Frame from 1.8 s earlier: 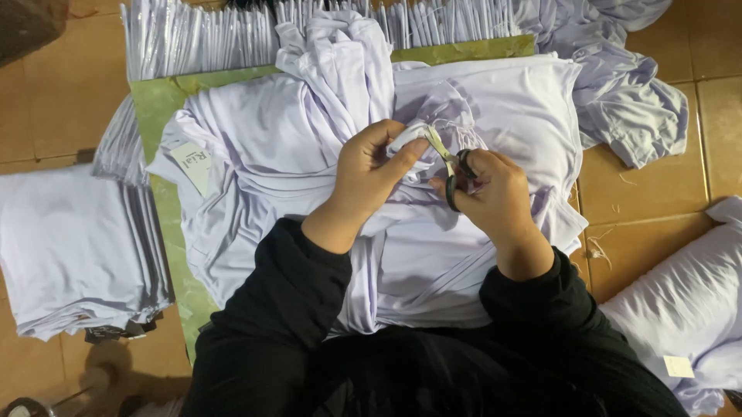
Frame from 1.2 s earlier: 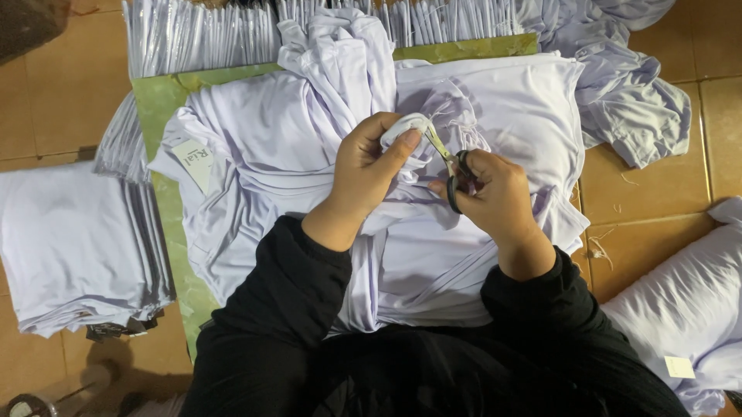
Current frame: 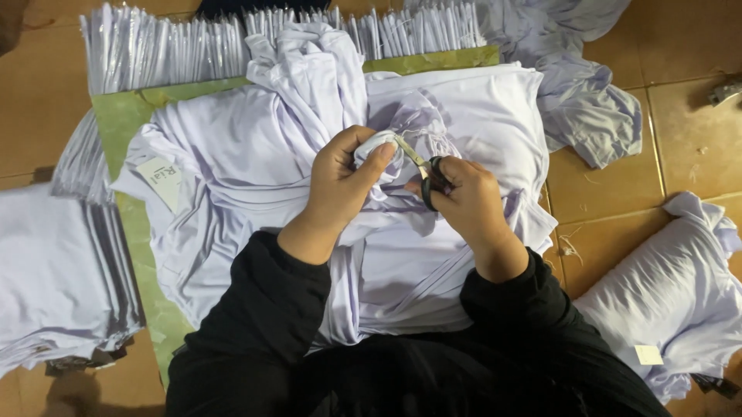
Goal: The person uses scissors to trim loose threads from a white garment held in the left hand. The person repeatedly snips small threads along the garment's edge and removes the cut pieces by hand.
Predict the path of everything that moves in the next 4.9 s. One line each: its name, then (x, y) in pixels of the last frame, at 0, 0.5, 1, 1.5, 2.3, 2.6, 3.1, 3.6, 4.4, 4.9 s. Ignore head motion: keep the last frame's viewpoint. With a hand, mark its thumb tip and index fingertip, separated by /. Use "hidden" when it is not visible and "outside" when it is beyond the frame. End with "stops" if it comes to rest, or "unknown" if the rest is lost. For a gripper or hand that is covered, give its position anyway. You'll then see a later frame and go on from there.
black-handled scissors: (423, 169) (424, 168) (417, 175) (405, 195) (440, 170) (428, 170) (420, 179) (418, 176) (429, 165) (419, 174)
white garment: (380, 171) (382, 171) (378, 181) (370, 200) (377, 174) (379, 174) (377, 179) stops
left hand: (391, 147)/(387, 157) (396, 148)/(388, 161) (392, 156)/(388, 164) (379, 178)/(375, 186) (384, 155)/(382, 162) (383, 154)/(383, 158) (381, 156)/(372, 171) (392, 161)/(382, 180) (380, 157)/(383, 168) (379, 155)/(377, 176)
right hand: (412, 185)/(435, 185) (409, 188)/(434, 183) (404, 200)/(427, 189) (399, 217)/(416, 206) (421, 176)/(435, 170) (409, 190)/(434, 182) (406, 194)/(435, 190) (422, 189)/(440, 192) (417, 182)/(440, 183) (414, 186)/(443, 188)

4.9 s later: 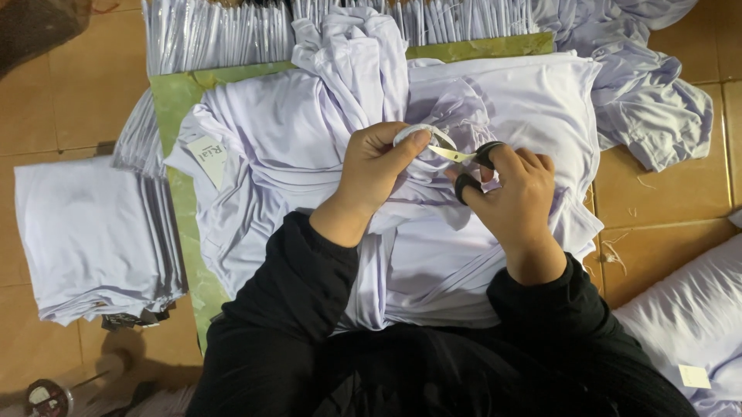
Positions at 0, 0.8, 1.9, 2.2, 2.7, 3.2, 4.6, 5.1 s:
black-handled scissors: (463, 160) (473, 158) (523, 148) (536, 165) (606, 149) (537, 138) (515, 166) (518, 171)
white garment: (420, 164) (420, 156) (435, 169) (450, 184) (441, 173) (434, 185) (446, 185) (444, 184)
left hand: (424, 136)/(420, 158) (415, 126)/(421, 135) (432, 150)/(439, 153) (448, 170)/(463, 160) (425, 147)/(412, 161) (410, 141)/(433, 152) (447, 166)/(461, 146) (450, 161)/(441, 163)
right hand: (456, 172)/(487, 176) (451, 179)/(477, 169) (474, 156)/(480, 150) (489, 152)/(509, 160) (562, 147)/(560, 130) (497, 135)/(504, 131) (463, 165)/(483, 157) (469, 170)/(489, 163)

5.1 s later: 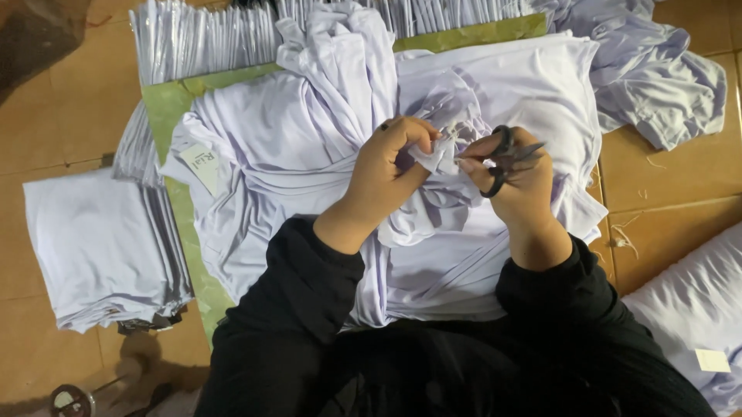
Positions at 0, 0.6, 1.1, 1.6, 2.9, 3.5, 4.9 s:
black-handled scissors: (508, 156) (507, 149) (529, 144) (532, 151) (474, 164) (450, 156) (453, 156)
white garment: (434, 174) (437, 175) (439, 177) (437, 182) (407, 163) (406, 169) (412, 174)
left hand: (437, 151)/(428, 153) (470, 193)/(455, 148) (428, 151)/(440, 154) (445, 166)/(447, 148) (409, 128)/(405, 126) (418, 138)/(412, 152) (420, 141)/(415, 148)
right hand: (459, 159)/(478, 150) (457, 165)/(477, 155) (469, 159)/(486, 149) (466, 165)/(488, 154) (442, 184)/(465, 166) (430, 182)/(458, 173) (436, 175)/(462, 171)

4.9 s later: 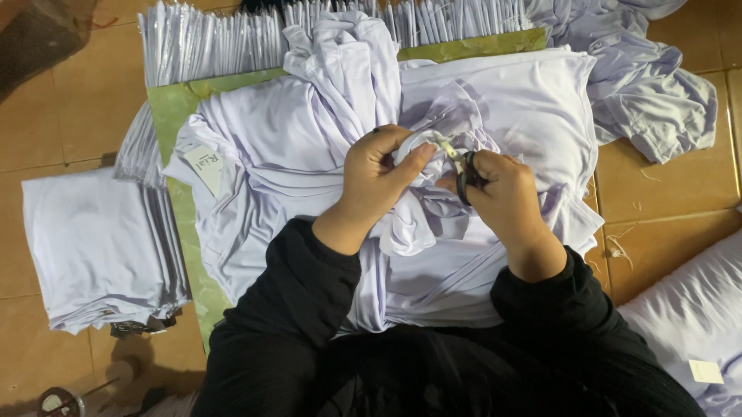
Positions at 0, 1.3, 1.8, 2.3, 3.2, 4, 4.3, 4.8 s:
black-handled scissors: (459, 163) (450, 167) (451, 166) (451, 165) (511, 159) (512, 169) (508, 171) (495, 178)
white garment: (420, 180) (410, 166) (412, 167) (416, 169) (434, 175) (438, 183) stops
left hand: (429, 148)/(424, 154) (399, 119)/(412, 107) (413, 127)/(423, 105) (413, 137)/(423, 116) (430, 141)/(430, 163) (448, 153)/(438, 177) (458, 186)/(449, 180) (449, 174)/(444, 175)
right hand: (442, 181)/(467, 178) (434, 190)/(461, 177) (434, 189)/(460, 174) (438, 185)/(464, 179) (458, 168)/(480, 151) (457, 180)/(485, 162) (459, 166)/(483, 164) (449, 181)/(475, 172)

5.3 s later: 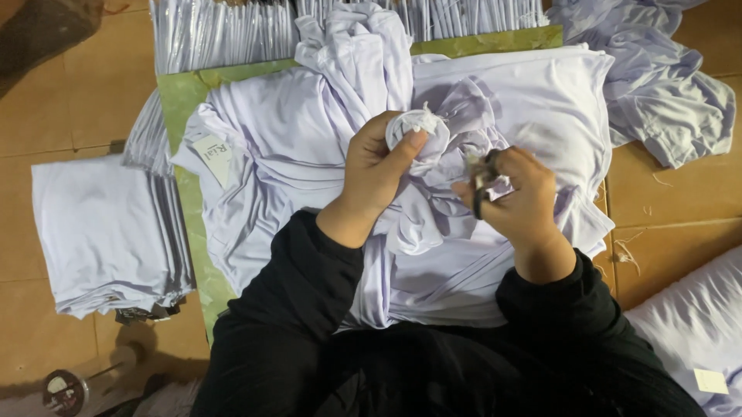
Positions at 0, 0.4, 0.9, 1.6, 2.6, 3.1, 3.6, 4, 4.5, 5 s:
black-handled scissors: (480, 176) (467, 164) (467, 163) (469, 162) (472, 163) (466, 166) (466, 166) (469, 164) (468, 165) (515, 176)
white garment: (424, 164) (425, 169) (429, 175) (429, 173) (428, 174) (428, 178) (431, 184) (431, 180) (434, 178) (454, 192)
left hand: (425, 126)/(427, 133) (431, 138)/(429, 147) (438, 143)/(434, 153) (434, 140)/(430, 154) (437, 143)/(429, 159) (433, 144)/(428, 155) (439, 153)/(434, 162) (439, 147)/(434, 158) (442, 150)/(437, 157) (463, 183)/(465, 174)
right hand: (453, 184)/(482, 176) (453, 180)/(477, 176) (454, 180)/(478, 172) (458, 169)/(482, 174) (468, 172)/(488, 181) (452, 181)/(478, 177) (454, 179)/(480, 180) (458, 174)/(481, 179) (467, 176)/(483, 180) (470, 173)/(493, 159)

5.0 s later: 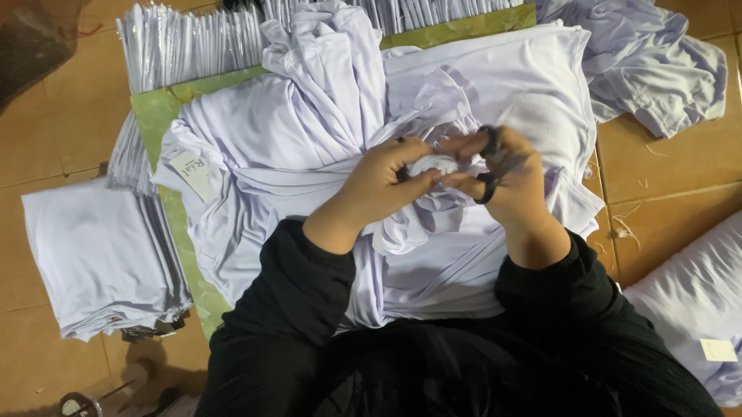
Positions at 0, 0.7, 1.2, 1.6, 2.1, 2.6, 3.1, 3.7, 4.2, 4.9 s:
black-handled scissors: (492, 166) (515, 154) (504, 171) (493, 171) (522, 146) (507, 159) (520, 141) (443, 155) (449, 151) (510, 143)
white garment: (431, 188) (427, 182) (417, 175) (426, 185) (426, 185) (425, 189) (421, 180) (401, 174) (401, 177) (421, 182)
left hand: (439, 178)/(440, 168) (429, 162)/(429, 166) (403, 148)/(403, 145) (428, 170)/(414, 178) (429, 163)/(403, 176) (444, 174)/(441, 152) (430, 149)/(437, 150) (398, 130)/(407, 128) (405, 136)/(412, 136) (428, 160)/(439, 147)
right hand: (446, 167)/(469, 150) (455, 167)/(481, 147) (450, 186)/(465, 162) (445, 176)/(467, 158) (459, 158)/(483, 150) (445, 160)/(474, 150) (465, 137)/(494, 139) (428, 179)/(454, 167) (434, 171)/(455, 165) (458, 154)/(473, 142)

